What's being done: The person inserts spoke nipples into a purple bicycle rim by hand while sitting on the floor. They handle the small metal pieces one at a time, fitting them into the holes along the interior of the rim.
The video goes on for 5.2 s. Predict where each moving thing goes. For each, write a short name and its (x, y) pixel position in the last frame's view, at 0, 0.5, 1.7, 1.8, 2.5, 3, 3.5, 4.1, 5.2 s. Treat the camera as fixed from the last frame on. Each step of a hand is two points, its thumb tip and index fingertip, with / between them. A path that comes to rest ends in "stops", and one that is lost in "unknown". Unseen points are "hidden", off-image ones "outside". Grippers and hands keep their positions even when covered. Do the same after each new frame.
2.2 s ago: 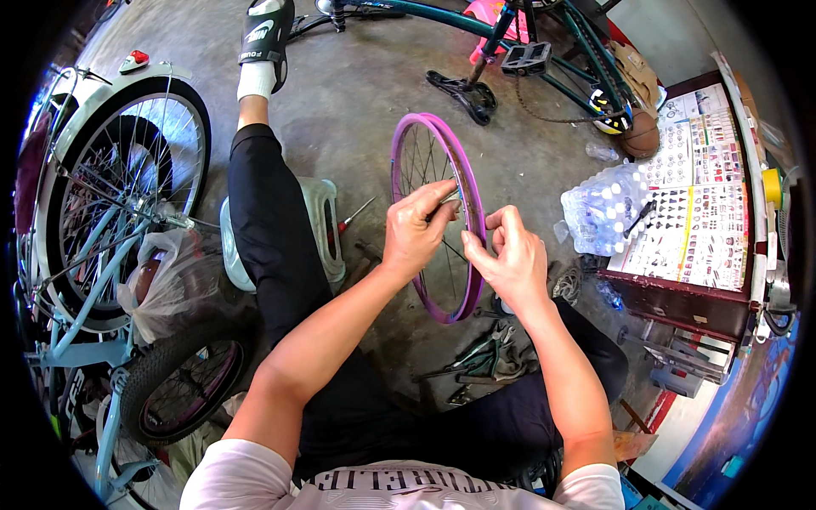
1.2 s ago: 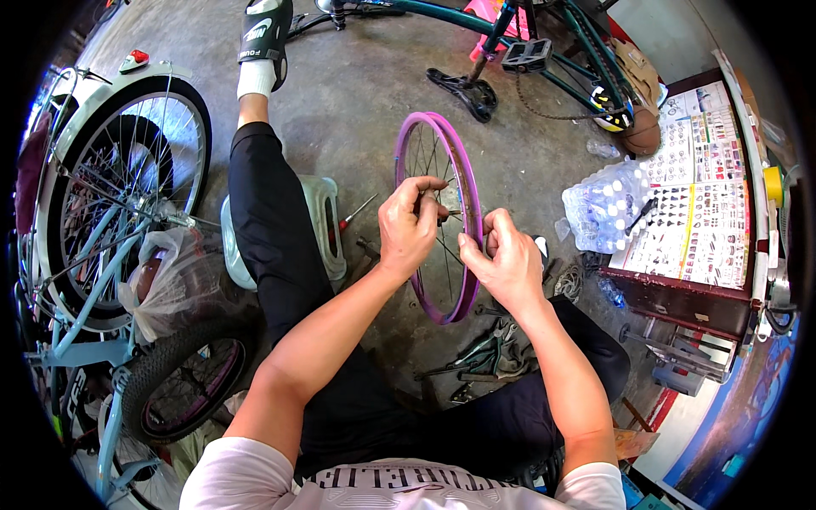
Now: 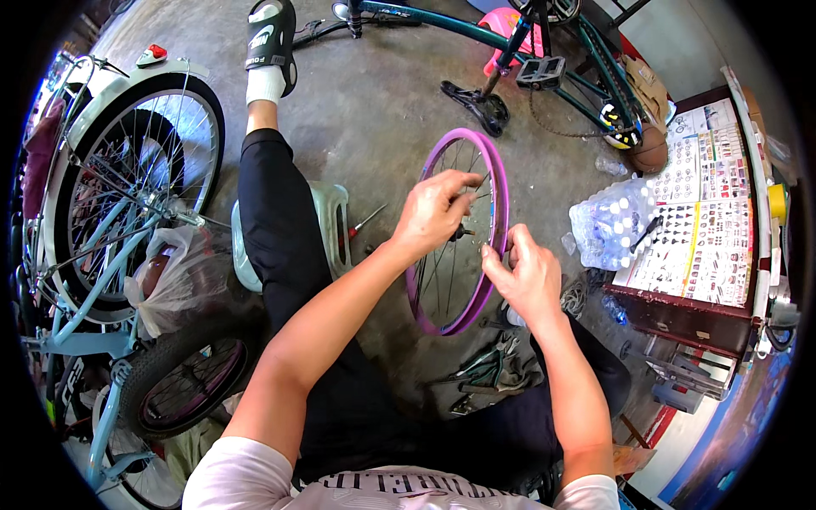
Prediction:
purple spoked bicycle rim: (458, 231) (450, 232) (445, 237) (444, 238) (447, 236) (445, 236) (441, 234) (446, 240) (446, 241)
left hand: (468, 196)/(473, 183) (468, 203)/(471, 197) (465, 212)/(467, 209) (467, 214)/(468, 211) (466, 212)/(464, 209) (467, 217)/(467, 209) (466, 214)/(461, 209) (474, 226)/(470, 221) (474, 228)/(478, 216)
right hand: (484, 253)/(511, 251) (465, 264)/(493, 257) (451, 271)/(487, 250) (451, 273)/(487, 250) (453, 272)/(489, 250) (453, 272)/(489, 251) (456, 265)/(490, 244) (489, 230)/(503, 220) (492, 224)/(500, 219)

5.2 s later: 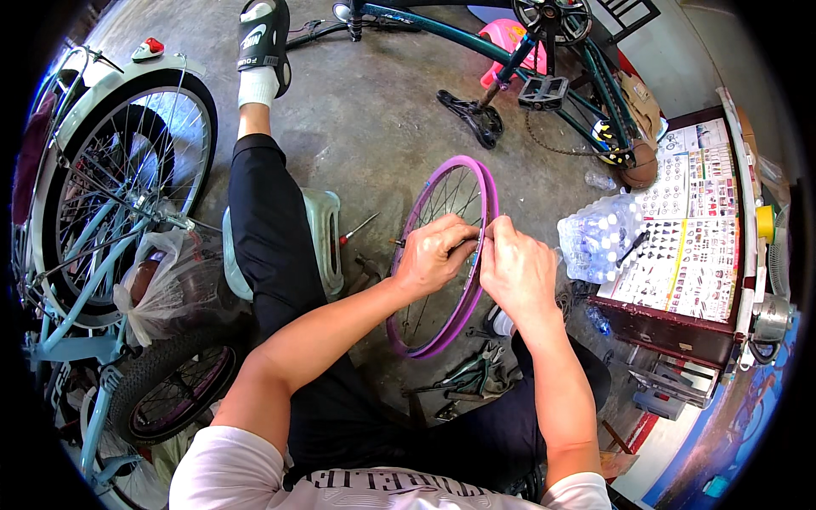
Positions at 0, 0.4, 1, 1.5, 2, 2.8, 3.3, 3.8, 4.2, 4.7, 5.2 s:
purple spoked bicycle rim: (442, 256) (438, 255) (434, 253) (444, 263) (441, 261) (434, 260) (435, 264) stops
left hand: (470, 245)/(475, 233) (465, 238)/(470, 226) (461, 246)/(463, 225) (464, 235)/(468, 226) (468, 236)/(466, 235) (466, 227)/(458, 227) (467, 236)/(461, 237) (468, 240)/(466, 236) (471, 245)/(463, 246) (474, 247)/(469, 247) (475, 244)/(472, 242)
right hand: (489, 242)/(498, 237) (502, 235)/(505, 234) (511, 202)/(497, 224) (490, 215)/(484, 222) (488, 225)/(485, 220) (470, 242)/(487, 220) (475, 240)/(485, 225) (477, 244)/(489, 229) (480, 242)/(492, 235) stops

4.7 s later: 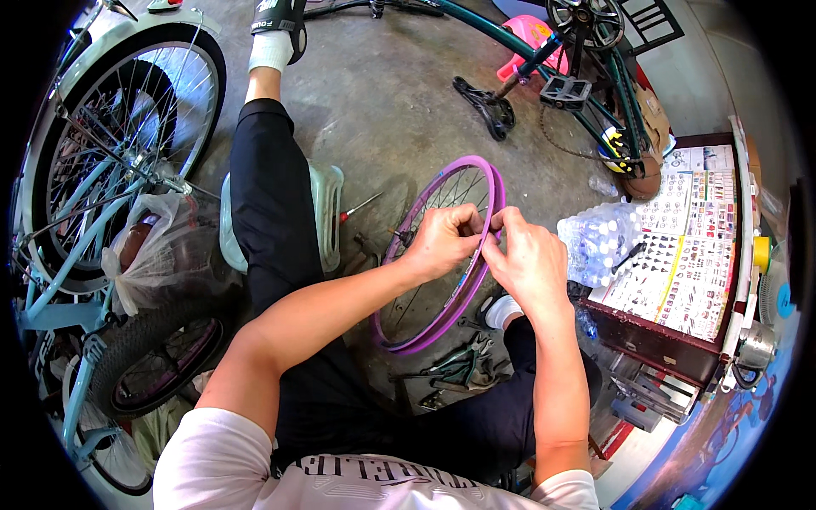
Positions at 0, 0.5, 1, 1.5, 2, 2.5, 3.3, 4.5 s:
purple spoked bicycle rim: (439, 255) (438, 255) (439, 258) (446, 251) (461, 208) (471, 209) (469, 208) (462, 202)
left hand: (481, 237)/(476, 236) (483, 234)/(480, 231) (485, 241)/(483, 235) (482, 238)/(485, 229) (481, 231)/(485, 222) (478, 238)/(482, 230) (473, 208)/(479, 198) (474, 201)/(474, 191)
right hand: (492, 237)/(505, 228) (493, 237)/(506, 230) (498, 237)/(509, 233) (500, 233)/(511, 233) (501, 228)/(511, 225) (546, 233)/(548, 227) (488, 226)/(499, 232) (487, 217)/(496, 228)

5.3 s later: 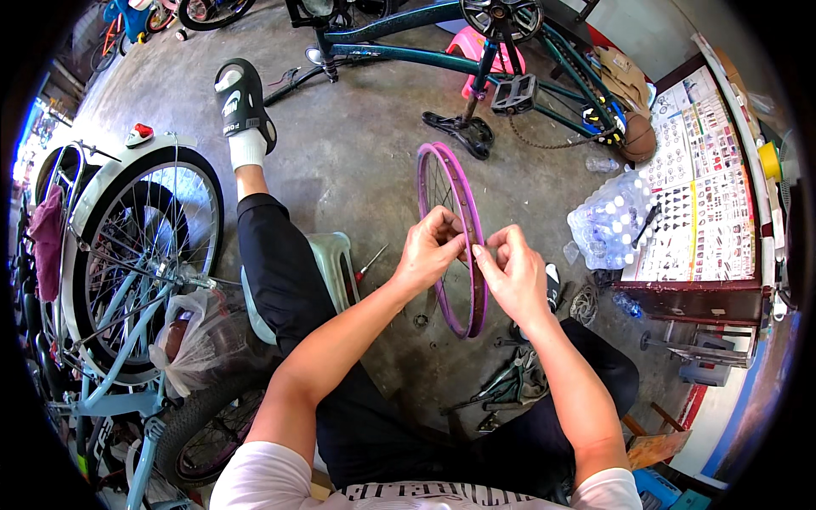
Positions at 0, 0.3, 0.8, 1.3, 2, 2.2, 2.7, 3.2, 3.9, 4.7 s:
purple spoked bicycle rim: (451, 240) (457, 236) (461, 239) (460, 241) (457, 249) (455, 248) (457, 249) (460, 254) (455, 246) (444, 256)
small metal spoke wrench: hidden hidden (472, 271) (476, 279) (462, 246) hidden hidden hidden hidden hidden
left hand: (466, 234)/(462, 230) (475, 255)/(478, 245) (494, 282)/(492, 264) (496, 293)/(488, 273) (473, 248)/(478, 235) (472, 237)/(477, 232) (476, 238)/(477, 233) (486, 249)/(483, 243) (449, 234)/(455, 223) (459, 219)/(460, 216)
right hand: (481, 250)/(494, 246) (489, 245)/(490, 224) (499, 233)/(503, 226) (564, 213)/(551, 212) (491, 245)/(502, 243) (486, 242)/(493, 240) (490, 242)/(496, 238) (491, 246)/(496, 235) (477, 239)/(491, 254) (457, 261)/(464, 272)

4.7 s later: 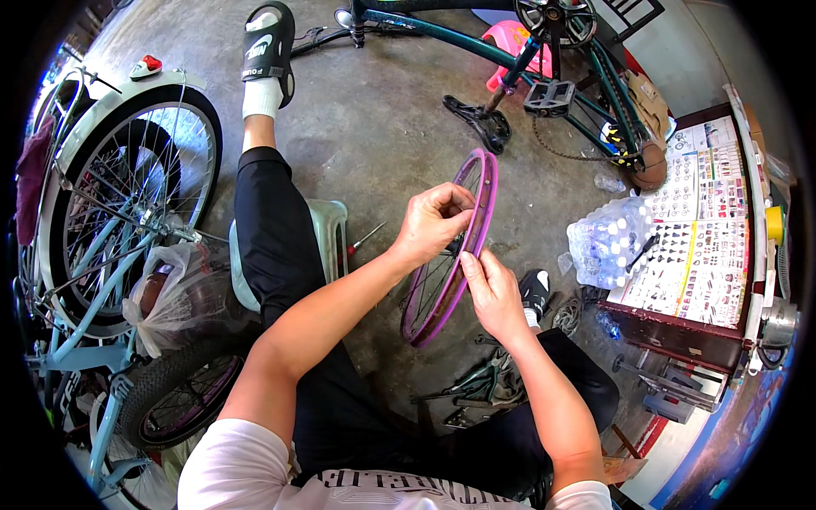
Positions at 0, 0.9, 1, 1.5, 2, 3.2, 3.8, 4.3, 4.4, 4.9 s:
left hand: (471, 211)/(473, 208) (474, 215)/(472, 209) (472, 215)/(471, 209) (474, 214)/(469, 214) (485, 238)/(487, 229) (488, 244)/(480, 235) (486, 245)/(486, 237) (484, 244)/(478, 240) stops
right hand: (465, 255)/(468, 266) (464, 261)/(466, 270) (464, 261)/(467, 271) (463, 263)/(469, 268) (497, 241)/(511, 231) (502, 242)/(508, 237) stops

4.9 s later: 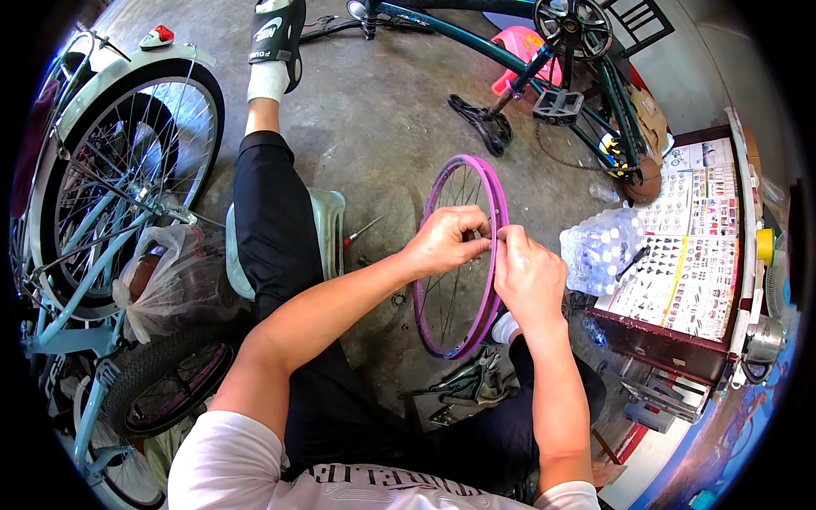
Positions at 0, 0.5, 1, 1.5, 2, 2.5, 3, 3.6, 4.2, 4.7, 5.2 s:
purple spoked bicycle rim: (460, 256) (462, 254) (460, 256) (462, 257) (463, 256) (461, 257) (463, 255) (457, 249) (461, 206) stops
left hand: (488, 243)/(481, 238) (484, 238)/(485, 235) (490, 243)/(488, 242) (492, 244)/(491, 242) (490, 244)/(485, 241) (491, 242)/(489, 239) (487, 241)/(485, 238) (470, 211)/(478, 205) (474, 233)/(486, 225) (480, 237)/(491, 226) (476, 227)/(481, 219)
right hand: (499, 243)/(506, 239) (502, 239)/(509, 236) (505, 243)/(513, 240) (507, 245)/(514, 243) (505, 242)/(511, 237) (502, 241)/(511, 239) (567, 236)/(560, 230) (472, 255)/(478, 270) (492, 246)/(503, 232) (499, 237)/(508, 233) (494, 241)/(503, 235)

